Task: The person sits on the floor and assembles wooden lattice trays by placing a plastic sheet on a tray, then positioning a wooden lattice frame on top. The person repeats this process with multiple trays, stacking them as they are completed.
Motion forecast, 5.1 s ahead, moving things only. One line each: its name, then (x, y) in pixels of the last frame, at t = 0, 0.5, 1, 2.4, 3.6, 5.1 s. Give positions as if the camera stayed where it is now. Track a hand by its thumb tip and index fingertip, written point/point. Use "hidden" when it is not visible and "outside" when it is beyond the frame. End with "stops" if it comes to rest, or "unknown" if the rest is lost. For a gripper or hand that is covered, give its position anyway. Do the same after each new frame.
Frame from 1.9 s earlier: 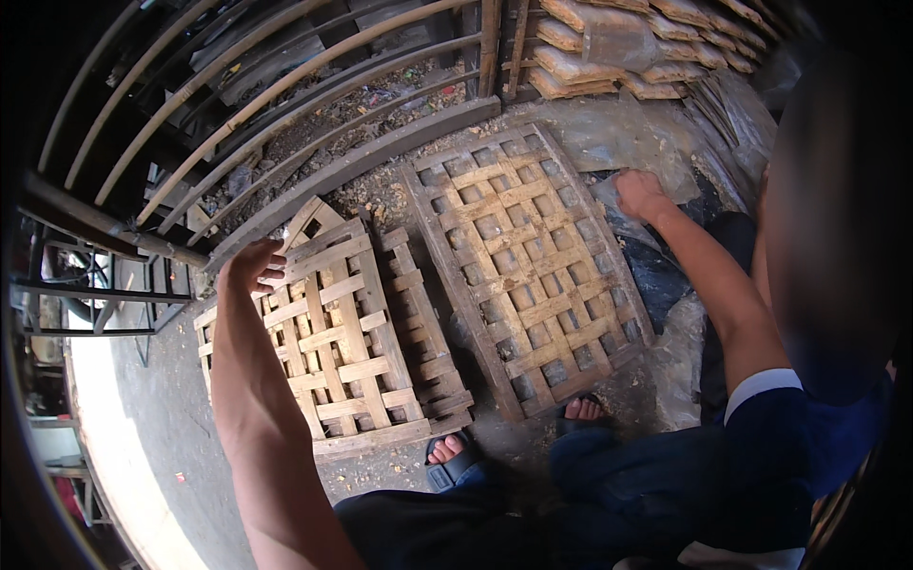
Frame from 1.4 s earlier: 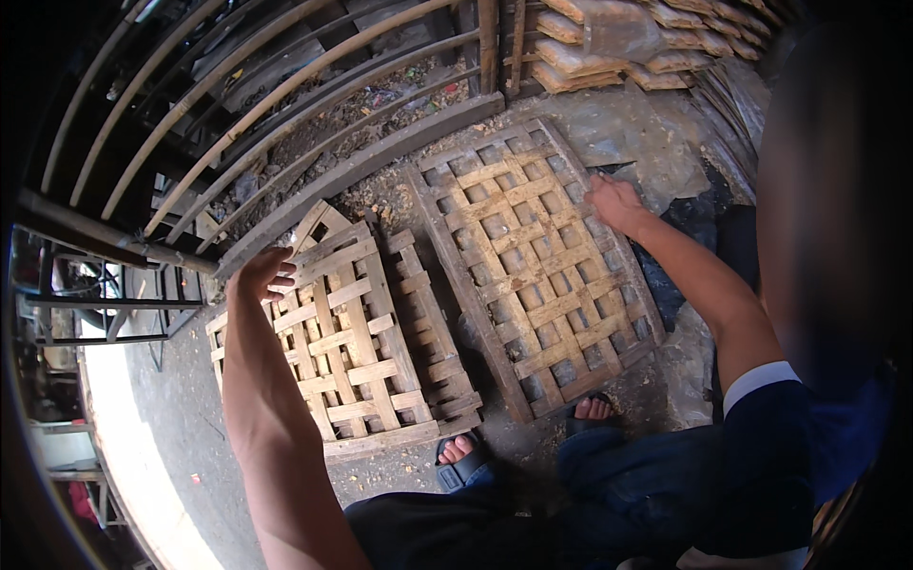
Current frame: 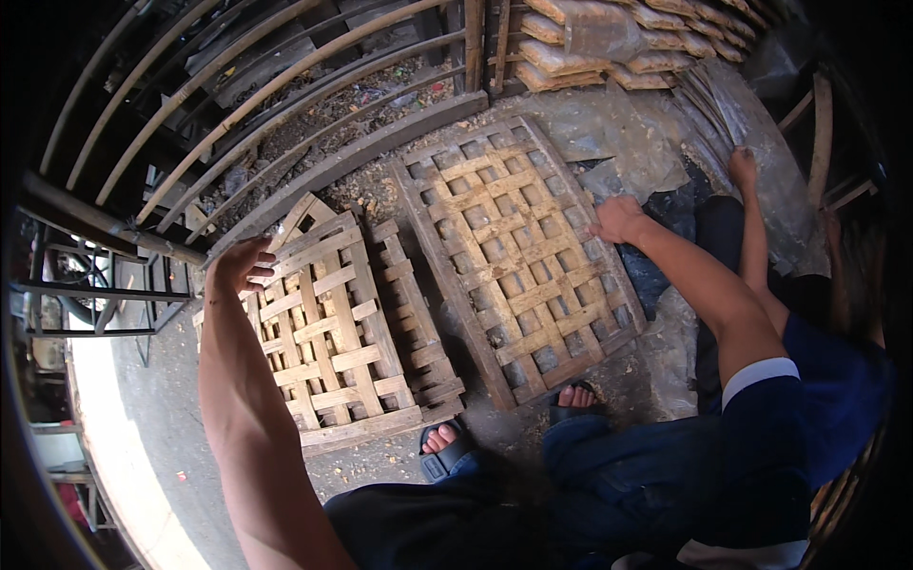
right hand: (588, 230)/(608, 220) (578, 217)/(592, 211) (579, 209)/(574, 195) (595, 246)/(604, 227) (478, 295)/(465, 276) (478, 305)/(480, 296)

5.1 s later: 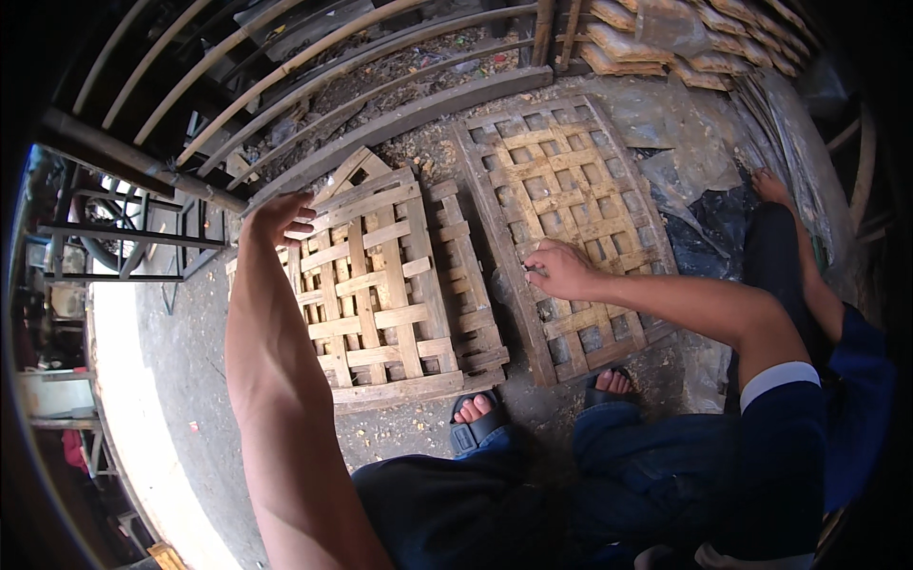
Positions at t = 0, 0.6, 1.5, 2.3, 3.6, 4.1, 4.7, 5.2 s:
left hand: (312, 192)/(312, 201) (309, 194)/(309, 200) (311, 193)/(310, 200) (320, 195)/(318, 203) (316, 191)/(315, 196) (321, 191)/(319, 196) (337, 199)/(337, 209) (337, 200)/(336, 211)
right hand: (529, 276)/(532, 268) (522, 278)/(534, 276) (690, 178)/(689, 170) (634, 191)/(629, 175) (638, 201)/(631, 185) (638, 184)/(626, 158) (612, 130)/(596, 110) (618, 136)/(605, 124)

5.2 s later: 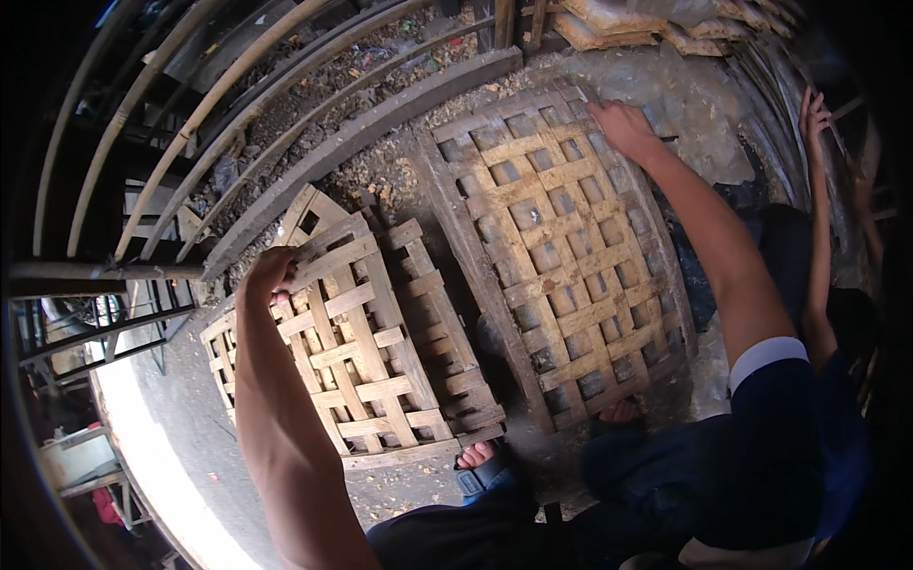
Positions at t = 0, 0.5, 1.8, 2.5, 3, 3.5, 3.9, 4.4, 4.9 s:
left hand: (293, 249)/(296, 260) (293, 246)/(296, 250) (281, 244)/(281, 243) (255, 257)/(259, 256) (251, 256)/(255, 255) (251, 250)/(255, 250) (251, 252)/(256, 250) (255, 255)/(258, 252) (258, 255)/(260, 253)
right hand: (612, 124)/(595, 109) (610, 132)/(600, 112) (632, 159)/(623, 157) (596, 245)/(578, 242) (577, 303)/(548, 288) (550, 350)/(546, 338) (553, 354)/(549, 345) (557, 356)/(559, 354) (540, 320)/(546, 326)

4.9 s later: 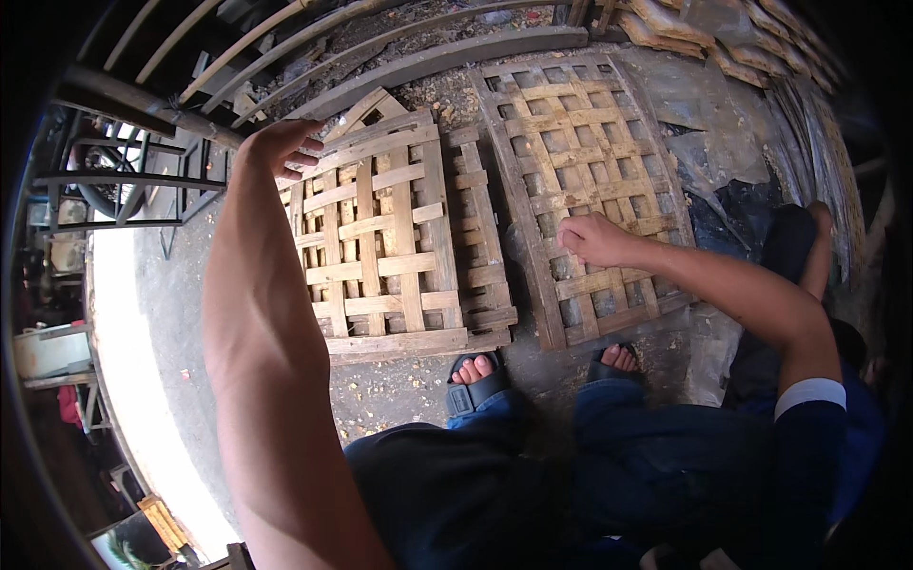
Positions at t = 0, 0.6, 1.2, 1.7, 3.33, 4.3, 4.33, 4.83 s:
right hand: (564, 238)/(567, 250) (598, 187)/(609, 190) (569, 185)/(572, 199) (562, 214)/(577, 231) (579, 215)/(579, 217) stops

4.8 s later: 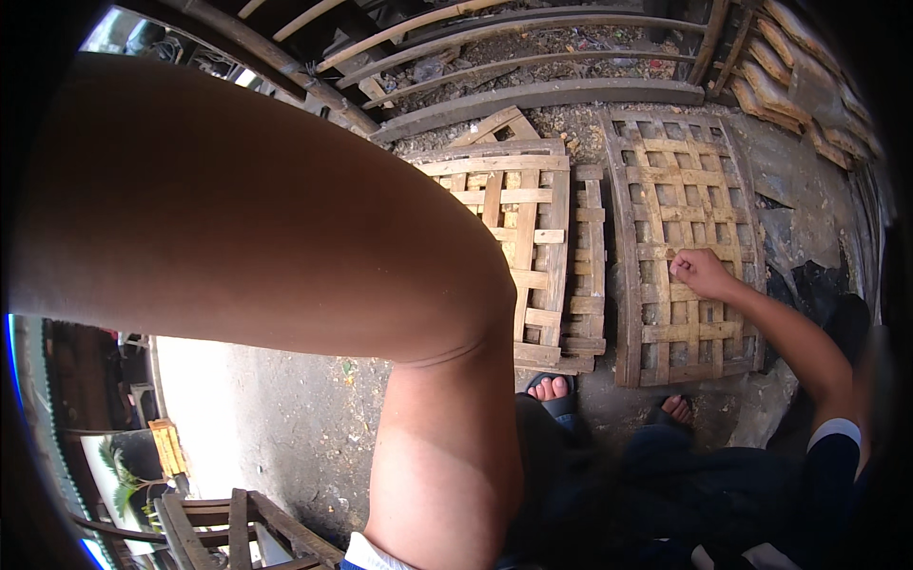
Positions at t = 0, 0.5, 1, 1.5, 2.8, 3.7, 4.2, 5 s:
left hand: (356, 212)/(358, 210) (434, 185)/(434, 178) (465, 216)/(464, 206) (483, 226)/(481, 214) (598, 260)/(601, 240) outside (485, 89)/(481, 92) (479, 105)/(473, 109)
right hand: (676, 271)/(678, 272) (673, 275)/(673, 274) (672, 277)/(671, 277) (676, 278)/(676, 278) (731, 266)/(728, 235) (795, 273)/(799, 250) (799, 262)/(800, 246) (815, 227)/(824, 214)

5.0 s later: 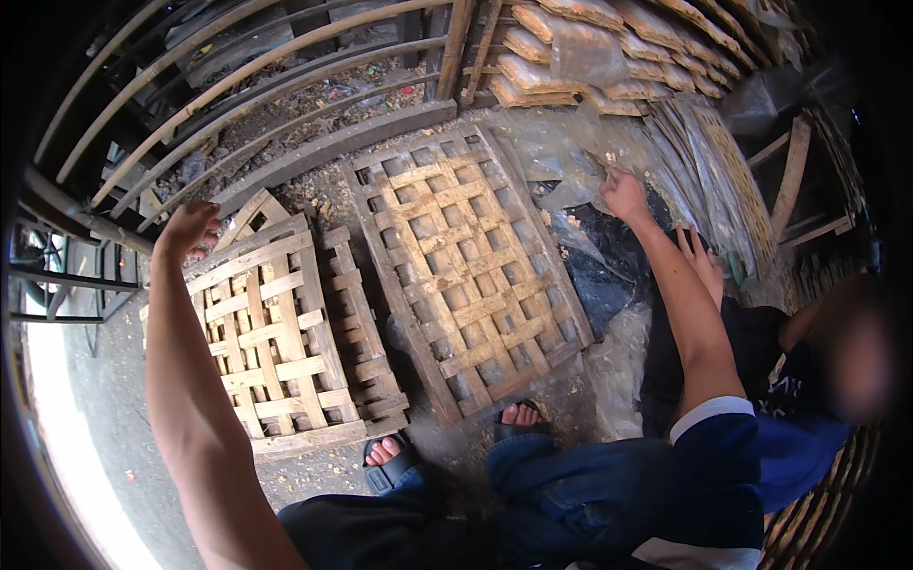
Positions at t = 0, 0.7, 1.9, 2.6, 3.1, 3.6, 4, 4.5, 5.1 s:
translucent plastic sheet: (591, 174) (553, 118) (452, 37) (474, 19) (433, 182) (426, 218) (432, 228) (438, 227) (451, 244)
left hand: (216, 206)/(216, 209) (372, 106)/(337, 95) (299, 20)/(304, 15) (288, 70)/(307, 64) (298, 184)/(304, 145) (355, 316)/(354, 295) (384, 262)/(371, 265) (381, 261)/(383, 261) (428, 327)/(420, 307)
right hand: (601, 186)/(610, 169) (565, 57)/(573, 36) (613, 12)/outside (592, 5)/outside (551, 192)/(547, 203) (529, 256)/(537, 258) (532, 276)/(546, 269) (568, 276)/(574, 276) (565, 280)/(571, 281)

